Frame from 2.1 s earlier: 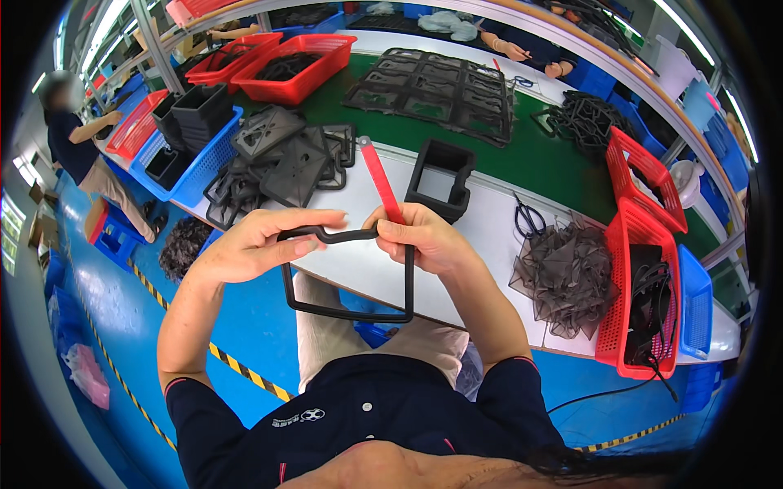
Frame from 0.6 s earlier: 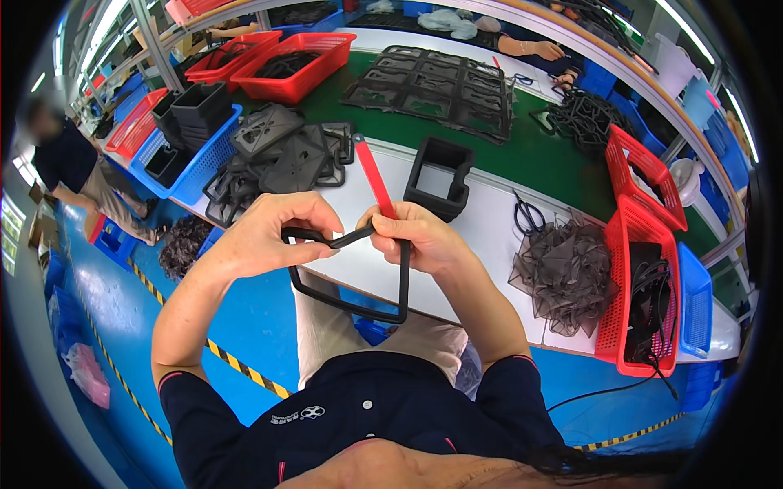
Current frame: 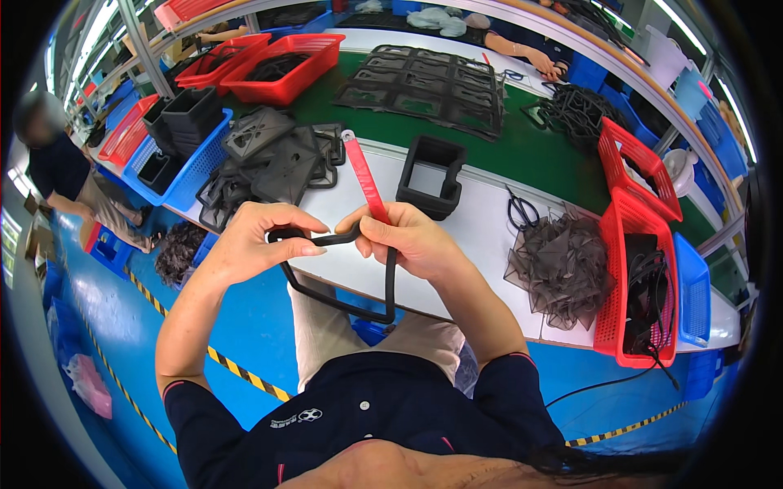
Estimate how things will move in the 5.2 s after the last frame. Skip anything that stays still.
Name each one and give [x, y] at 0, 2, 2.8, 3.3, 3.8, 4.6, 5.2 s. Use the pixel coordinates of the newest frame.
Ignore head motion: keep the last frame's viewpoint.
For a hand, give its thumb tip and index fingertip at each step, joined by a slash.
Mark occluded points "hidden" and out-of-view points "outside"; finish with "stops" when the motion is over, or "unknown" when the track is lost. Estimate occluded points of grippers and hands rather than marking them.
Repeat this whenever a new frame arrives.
red craft knife: [365, 177] [432, 167] [431, 296] [464, 199] [485, 184] [461, 224] [484, 166]
black notched rubber gasket: [336, 274] [355, 247] [387, 276] [433, 179] [430, 172] stops
left hand: [315, 252]/[319, 230] [296, 401]/[296, 402] [356, 246]/[364, 227] [403, 162]/[400, 140] [407, 154]/[403, 144] [410, 158]/[402, 141] [402, 125]/[411, 133]
right hand: [361, 218]/[342, 230] [415, 196]/[396, 209] [444, 265]/[429, 254] [482, 180]/[472, 165] [502, 168]/[491, 153] [477, 202]/[460, 191] [466, 156]/[456, 155]

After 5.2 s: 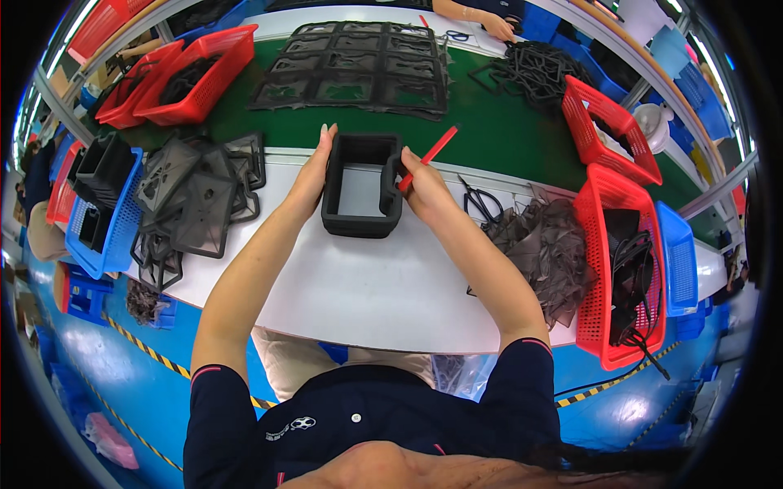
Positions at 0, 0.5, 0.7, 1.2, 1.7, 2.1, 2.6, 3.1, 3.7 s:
red craft knife: [429, 156] [441, 146] [438, 137] [444, 140] [448, 148] [460, 142] [375, 161] stops
left hand: [319, 129]/[337, 131] [313, 176]/[322, 162] [322, 193]/[329, 186] [327, 207]/[336, 194] [318, 216]/[319, 207] [304, 292]/[323, 258] [322, 225]/[315, 171] [322, 225]/[312, 170] [316, 226]/[312, 170]
right hand: [406, 149]/[395, 147] [410, 141]/[405, 126] [408, 149]/[401, 133] [414, 155]/[409, 134] [419, 152]/[415, 135] [423, 141]/[415, 134] [342, 188]/[357, 171] [339, 193]/[346, 171] [342, 194]/[347, 171]

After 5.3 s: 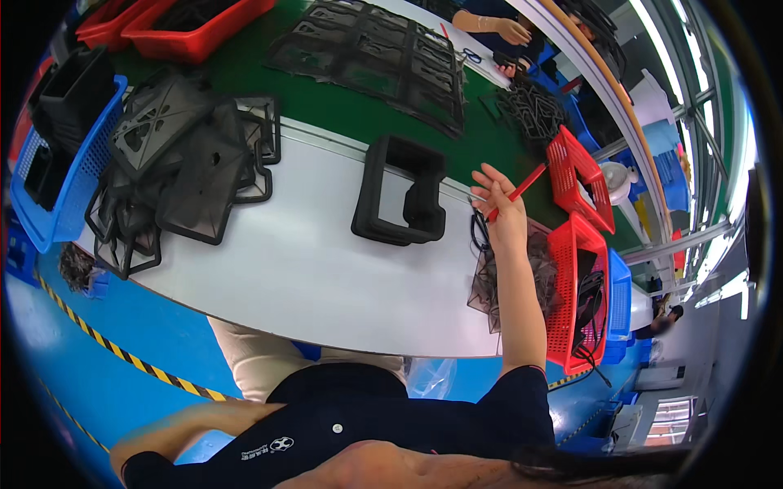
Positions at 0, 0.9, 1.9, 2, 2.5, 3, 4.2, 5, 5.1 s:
red craft knife: [517, 192] [489, 241] [466, 307] [433, 293] [398, 283] [394, 286] [551, 297] [393, 297] [392, 301]
black notched rubber gasket: [202, 181] [202, 181] [362, 303] [363, 303] [351, 302] [351, 303] [286, 276] [336, 296] [334, 298]
translucent gray rubber membrane: [202, 181] [202, 181] [365, 304] [364, 308] [349, 309] [349, 313] [530, 291] hidden hidden
left hand: [282, 423]/[300, 409] [317, 162]/[316, 130] [336, 272]/[333, 257] [351, 289]/[345, 268] [340, 291]/[334, 267] [339, 292]/[332, 267] [272, 269]/[264, 263] [313, 322]/[283, 271] [307, 316]/[282, 270]
right hand: [497, 182]/[483, 169] [490, 225]/[457, 216] [437, 302]/[422, 282] [403, 290]/[389, 274] [359, 284]/[351, 278] [354, 286]/[347, 283] [536, 284]/[539, 280] [365, 321]/[350, 318] [361, 326]/[346, 324]

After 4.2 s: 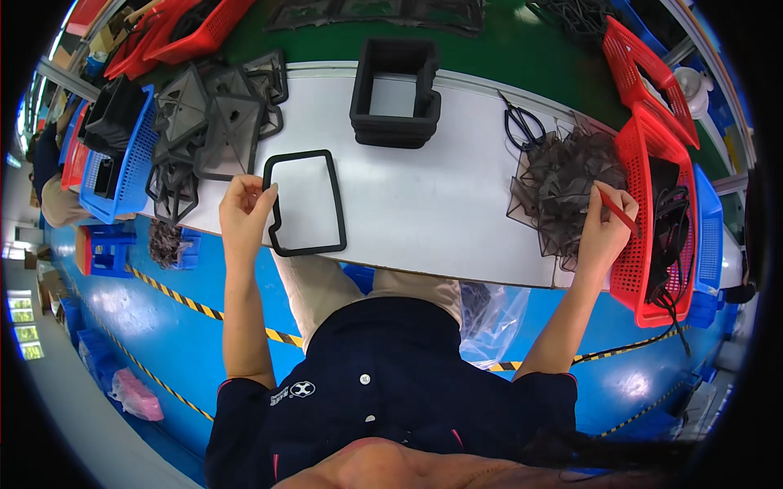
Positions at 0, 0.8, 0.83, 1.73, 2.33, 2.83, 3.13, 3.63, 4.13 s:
red craft knife: [617, 210] [396, 207] [395, 212] [414, 206] [392, 270] [405, 232] [408, 240] [546, 221] [633, 211]
black notched rubber gasket: [305, 203] [352, 216] [351, 218] [361, 229] [353, 239] [353, 239] [356, 239] [336, 219] [263, 219]
left hand: [275, 193]/[266, 190] [317, 240]/[295, 197] [311, 234]/[295, 197] [319, 212]/[334, 205] [323, 213]/[331, 210] [323, 215]/[329, 215] [321, 219]/[328, 219] [281, 220]/[293, 214] [216, 209]/[225, 203]
right hand: [596, 192]/[599, 186] [361, 233]/[351, 233] [357, 239]/[347, 239] [356, 221]/[346, 212] [346, 231]/[344, 218] [352, 225]/[346, 216] [350, 232]/[345, 221] [523, 189]/[524, 181] [610, 183]/[611, 176]

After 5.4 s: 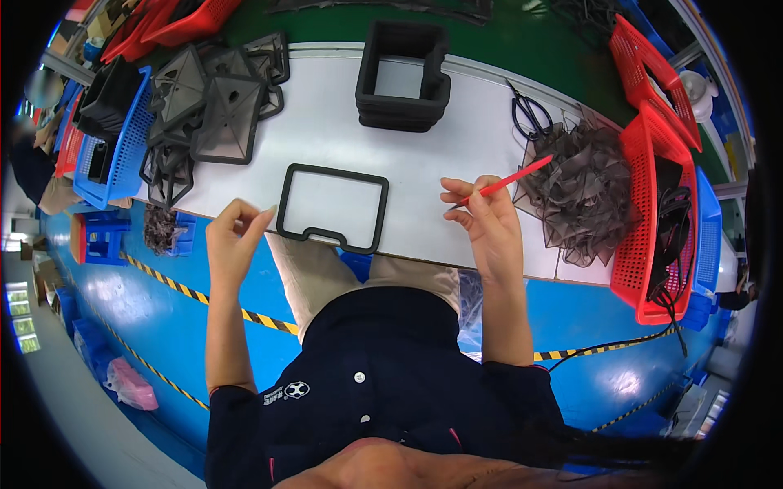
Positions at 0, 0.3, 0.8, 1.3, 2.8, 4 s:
red craft knife: [503, 182] [454, 212] [426, 208] [435, 267] [439, 261] [435, 254]
black notched rubber gasket: [334, 208] [333, 222] [352, 227] [385, 218] [387, 237] [383, 234]
left hand: [276, 212]/[266, 219] [305, 191]/[317, 171] [315, 206]/[338, 202] [342, 238]/[362, 210] [339, 227]/[354, 254] [337, 220]/[357, 246]
right hand: [476, 192]/[472, 186] [420, 216]/[409, 205] [380, 203]/[362, 185] [379, 252]/[371, 234] [379, 250]/[370, 234] [384, 239]/[371, 224]

